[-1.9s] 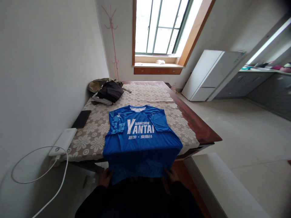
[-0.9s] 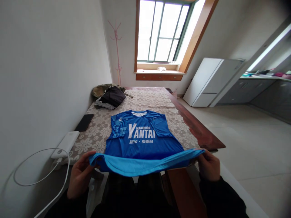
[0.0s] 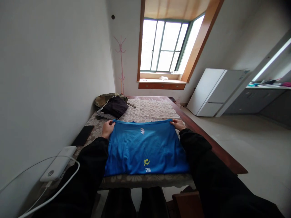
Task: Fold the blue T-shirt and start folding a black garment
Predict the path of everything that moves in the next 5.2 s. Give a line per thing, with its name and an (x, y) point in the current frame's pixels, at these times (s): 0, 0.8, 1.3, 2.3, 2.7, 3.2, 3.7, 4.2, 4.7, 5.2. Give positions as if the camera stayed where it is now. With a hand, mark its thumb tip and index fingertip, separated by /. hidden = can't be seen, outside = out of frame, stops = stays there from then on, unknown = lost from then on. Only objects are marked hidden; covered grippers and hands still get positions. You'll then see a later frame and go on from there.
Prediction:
blue T-shirt: (145, 147) (144, 147) (144, 147) (144, 162) (145, 163) (146, 156) (142, 146) (143, 146) (143, 148) (143, 148)
left hand: (114, 122)/(115, 122) (112, 147)/(109, 142) (107, 170)/(105, 172) (89, 189)/(88, 186) (90, 190)/(90, 178) (93, 155)/(95, 155) (111, 131)/(109, 133) (110, 145)/(106, 144) (108, 154)/(106, 151) (139, 148)/(140, 140)
right hand: (169, 120)/(169, 122) (179, 144)/(181, 145) (187, 167)/(189, 169) (205, 190)/(207, 187) (210, 193)/(207, 183) (201, 157)/(200, 155) (174, 134)/(173, 135) (177, 145)/(178, 142) (182, 153)/(180, 149) (144, 146)/(142, 138)

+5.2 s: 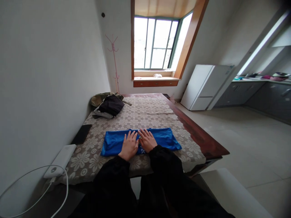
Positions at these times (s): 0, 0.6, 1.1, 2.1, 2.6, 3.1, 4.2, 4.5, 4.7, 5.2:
blue T-shirt: (140, 141) (140, 142) (140, 143) (139, 142) (140, 143) (139, 145) (156, 141) (153, 141) stops
left hand: (136, 140)/(137, 134) (123, 140)/(121, 132) (111, 142)/(105, 136) (98, 144)/(102, 139) (98, 145)/(112, 141) (96, 145)/(109, 138) (149, 151)/(147, 139) (149, 151)/(147, 141) stops
right hand: (142, 139)/(139, 132) (160, 136)/(161, 129) (164, 136)/(166, 130) (109, 150)/(109, 149) (109, 142)/(108, 137) (117, 138)/(115, 132) (168, 143)/(163, 133) (171, 145)/(164, 133) (170, 144)/(165, 133) (165, 139)/(163, 128)

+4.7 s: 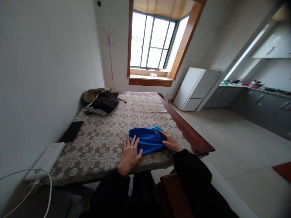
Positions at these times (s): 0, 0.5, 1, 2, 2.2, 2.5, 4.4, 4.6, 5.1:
blue T-shirt: (148, 139) (148, 139) (150, 140) (179, 134) (177, 134) (177, 135) (181, 130) stops
black garment: (107, 101) (107, 101) (107, 101) (107, 101) (107, 101) (107, 101) (108, 98) (119, 97) (144, 138)
left hand: (142, 150)/(140, 138) (141, 150)/(139, 139) (140, 148)/(138, 138) (140, 150)/(139, 140) (140, 150)/(139, 140) (141, 150)/(139, 139) (138, 152)/(139, 137) (141, 150)/(140, 139) (130, 152)/(132, 148)
right hand: (163, 142)/(159, 131) (159, 137)/(157, 127) (163, 136)/(159, 131) (179, 129)/(174, 123) (179, 129)/(173, 123) (179, 128)/(176, 127) (112, 96)/(112, 97) (128, 96)/(127, 97) (157, 136)/(157, 130)

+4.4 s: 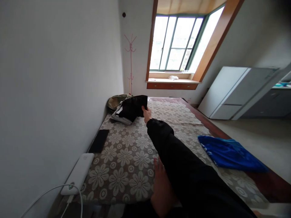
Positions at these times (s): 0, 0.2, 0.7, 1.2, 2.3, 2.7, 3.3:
black garment: (135, 106) (150, 106) (190, 166) (198, 186) (177, 198) (178, 142) (184, 157)
left hand: (176, 180)/(176, 160) (183, 181)/(179, 164) (171, 183)/(170, 175) (199, 201)/(184, 179) unknown
right hand: (140, 104)/(138, 105) (161, 106)/(157, 106) (208, 166)/(202, 154) (200, 195)/(190, 181) (227, 185)/(224, 178) (223, 138)/(219, 133) unknown

